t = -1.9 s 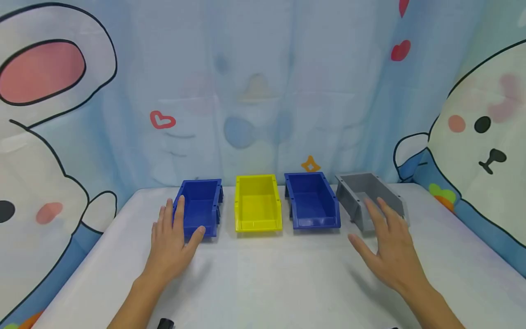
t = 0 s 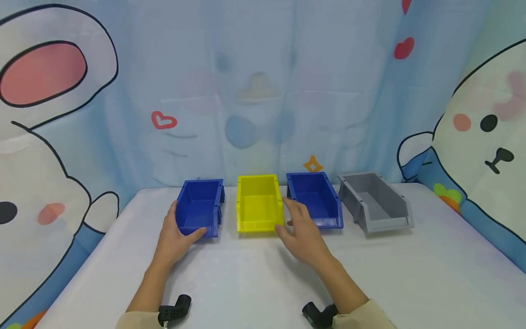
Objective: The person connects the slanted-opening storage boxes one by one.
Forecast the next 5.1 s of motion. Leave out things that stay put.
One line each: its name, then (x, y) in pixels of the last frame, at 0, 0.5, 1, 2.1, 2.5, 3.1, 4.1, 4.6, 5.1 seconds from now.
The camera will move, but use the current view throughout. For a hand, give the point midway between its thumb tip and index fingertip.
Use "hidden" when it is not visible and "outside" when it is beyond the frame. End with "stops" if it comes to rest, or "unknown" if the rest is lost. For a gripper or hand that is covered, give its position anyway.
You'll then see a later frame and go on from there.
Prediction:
yellow storage bin: (260, 204) (258, 203) (254, 203) (245, 195) (245, 197) (243, 196) stops
right hand: (293, 210) (288, 206) (287, 202) (279, 197) (279, 200) (277, 196) (272, 194) (251, 198) (232, 200)

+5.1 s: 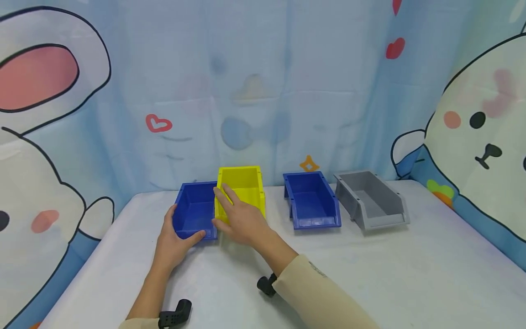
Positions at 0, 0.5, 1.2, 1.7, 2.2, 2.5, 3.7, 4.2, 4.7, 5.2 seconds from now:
yellow storage bin: (241, 194) (241, 195) (242, 199) (242, 206) stops
right hand: (230, 202) (226, 205) (226, 208) (228, 216) (229, 216) (229, 216) (259, 210) (269, 213) (282, 209) (301, 199)

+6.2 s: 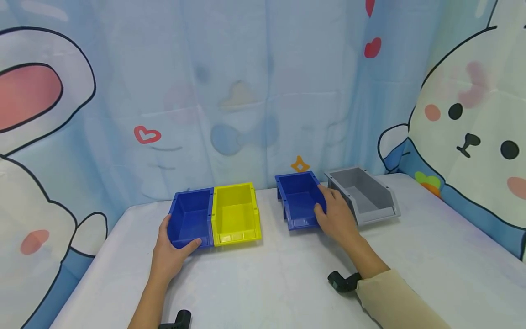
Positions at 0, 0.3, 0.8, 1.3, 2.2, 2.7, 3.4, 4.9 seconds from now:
blue storage bin: (302, 200) (303, 200) (303, 200) (302, 198) (294, 193) (285, 192) stops
right hand: (332, 193) (339, 194) (339, 195) (339, 195) (331, 192) (322, 191) (321, 191) (320, 187)

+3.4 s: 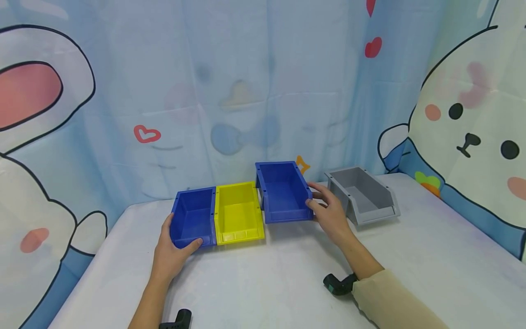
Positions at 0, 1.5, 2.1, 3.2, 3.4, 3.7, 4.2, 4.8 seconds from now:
right hand: (321, 190) (320, 187) (295, 194) (275, 202) (274, 204) (274, 205) (274, 207) (274, 211)

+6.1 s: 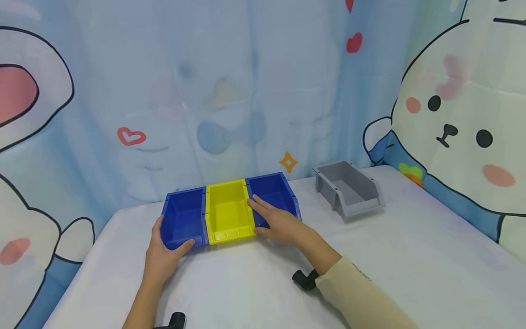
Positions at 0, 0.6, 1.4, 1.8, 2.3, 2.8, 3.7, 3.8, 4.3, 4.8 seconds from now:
right hand: (266, 213) (276, 206) (292, 204) (303, 200) (314, 195) (330, 191) (351, 185) (354, 184) (371, 180) (381, 181)

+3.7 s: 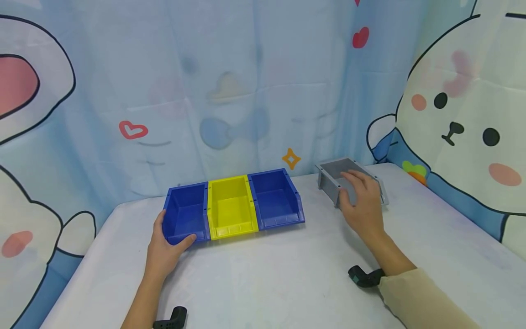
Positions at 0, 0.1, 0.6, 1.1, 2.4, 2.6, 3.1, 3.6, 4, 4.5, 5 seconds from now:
gray storage bin: (351, 186) (351, 186) (351, 186) (350, 186) (342, 188) (342, 187) (339, 182) (332, 176) (324, 176) stops
right hand: (355, 182) (358, 181) (374, 177) (384, 178) (378, 182) (379, 183) (379, 179) (373, 175) (364, 174) stops

